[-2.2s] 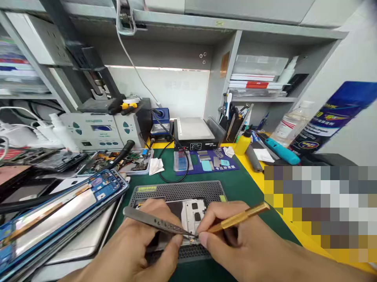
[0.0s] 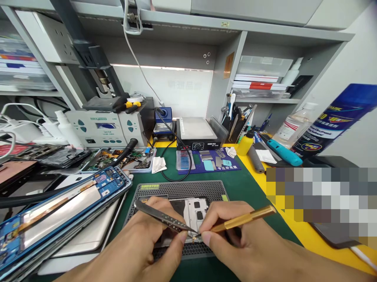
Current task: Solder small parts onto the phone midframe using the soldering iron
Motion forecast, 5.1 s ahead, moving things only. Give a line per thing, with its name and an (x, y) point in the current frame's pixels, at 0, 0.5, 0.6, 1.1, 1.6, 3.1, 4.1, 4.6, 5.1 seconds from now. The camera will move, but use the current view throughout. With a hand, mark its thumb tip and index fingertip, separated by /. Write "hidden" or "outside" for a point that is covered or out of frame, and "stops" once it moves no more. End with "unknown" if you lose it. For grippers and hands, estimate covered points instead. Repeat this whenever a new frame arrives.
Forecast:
metal tweezers: (166, 219) (166, 217) (162, 216) (153, 200) (177, 175) (216, 204) stops
gold-handled precision knife: (238, 222) (236, 219) (232, 209) (232, 192) (259, 162) (216, 182) (239, 228) (236, 227) (223, 198)
left hand: (179, 229)/(182, 241) (181, 227)/(182, 245) (180, 225)/(181, 245) (178, 210)/(176, 228) (175, 190)/(154, 207) (207, 164)/(198, 177) (227, 184)/(224, 192) (226, 189)/(217, 205) (226, 185)/(211, 192)
right hand: (205, 235)/(205, 243) (204, 238)/(209, 242) (202, 231)/(211, 232) (212, 191)/(212, 209) (237, 157)/(239, 172) (215, 188)/(212, 190) (228, 206)/(210, 224) (221, 215)/(218, 226) (211, 205)/(225, 205)

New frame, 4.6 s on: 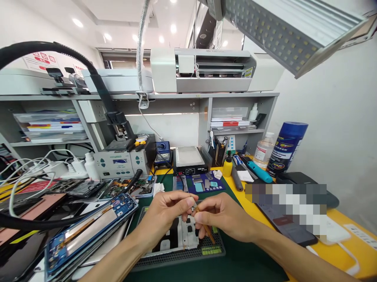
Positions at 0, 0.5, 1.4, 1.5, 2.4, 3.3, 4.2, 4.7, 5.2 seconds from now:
metal tweezers: (192, 209) (192, 209) (192, 209) (192, 209) (192, 209) (192, 209) (178, 190) (166, 199) (169, 217)
gold-handled precision knife: (204, 223) (199, 207) (199, 201) (200, 202) (194, 210) (212, 187) (212, 189) (212, 193) (204, 211)
left hand: (196, 199)/(194, 211) (197, 196)/(192, 204) (192, 191)/(191, 199) (196, 193)/(193, 204) (199, 198)/(196, 216) (185, 184)/(186, 181) (173, 198)/(169, 201) (177, 217)/(169, 223) (182, 230)/(181, 236)
right hand: (194, 215)/(196, 226) (192, 212)/(203, 214) (196, 202)/(196, 210) (197, 202)/(195, 210) (196, 205)/(198, 222) (212, 175)/(208, 186) (202, 196)/(220, 208) (199, 199)/(210, 216) (188, 224)/(197, 229)

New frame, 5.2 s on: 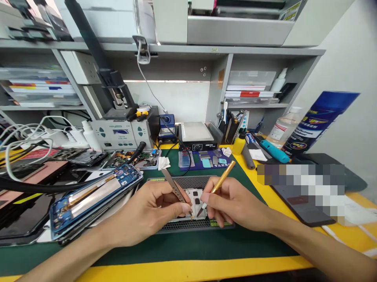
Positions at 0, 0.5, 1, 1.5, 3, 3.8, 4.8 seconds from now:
gold-handled precision knife: (217, 186) (216, 195) (217, 195) (217, 195) (216, 199) (215, 198) (222, 212)
left hand: (192, 204)/(191, 209) (180, 206)/(183, 212) (182, 209)/(188, 214) (182, 210)/(185, 216) (180, 211)/(184, 214) (181, 209)/(183, 215) (180, 212)/(182, 217)
right hand: (198, 198)/(208, 204) (196, 204)/(203, 211) (196, 207)/(200, 214) (196, 208)/(200, 213) (192, 211)/(196, 218) (191, 210)/(194, 217) (197, 219)/(192, 224)

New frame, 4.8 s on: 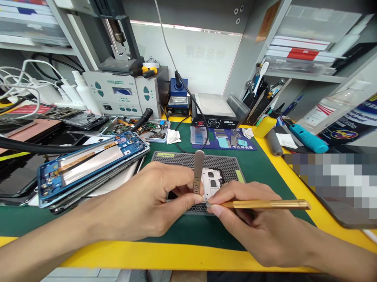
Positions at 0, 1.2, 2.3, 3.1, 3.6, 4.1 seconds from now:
gold-handled precision knife: (256, 204) (258, 212) (257, 210) (256, 209) (258, 198) (259, 203)
right hand: (219, 207)/(212, 212) (221, 210)/(212, 213) (219, 209)/(212, 214) (219, 210)/(212, 215) (221, 206)/(214, 207) (223, 211)/(223, 213)

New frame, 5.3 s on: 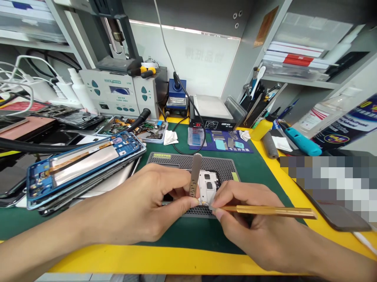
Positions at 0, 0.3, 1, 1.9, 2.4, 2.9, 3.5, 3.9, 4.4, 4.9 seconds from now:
gold-handled precision knife: (259, 210) (263, 219) (265, 223) (267, 229) (267, 230) (264, 222) (267, 231) (268, 230) (268, 233) (268, 235)
right hand: (221, 211)/(222, 221) (222, 215)/(223, 224) (220, 217)/(222, 224) (221, 219)/(221, 226) (222, 220)/(221, 226) (221, 215)/(223, 224) (224, 220)/(221, 226) stops

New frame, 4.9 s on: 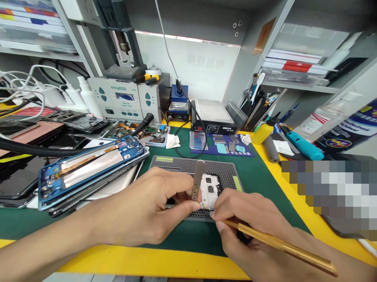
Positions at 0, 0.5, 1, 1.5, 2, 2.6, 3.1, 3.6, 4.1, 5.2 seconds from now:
gold-handled precision knife: (268, 239) (267, 235) (269, 239) (267, 235) (267, 236) (265, 231) stops

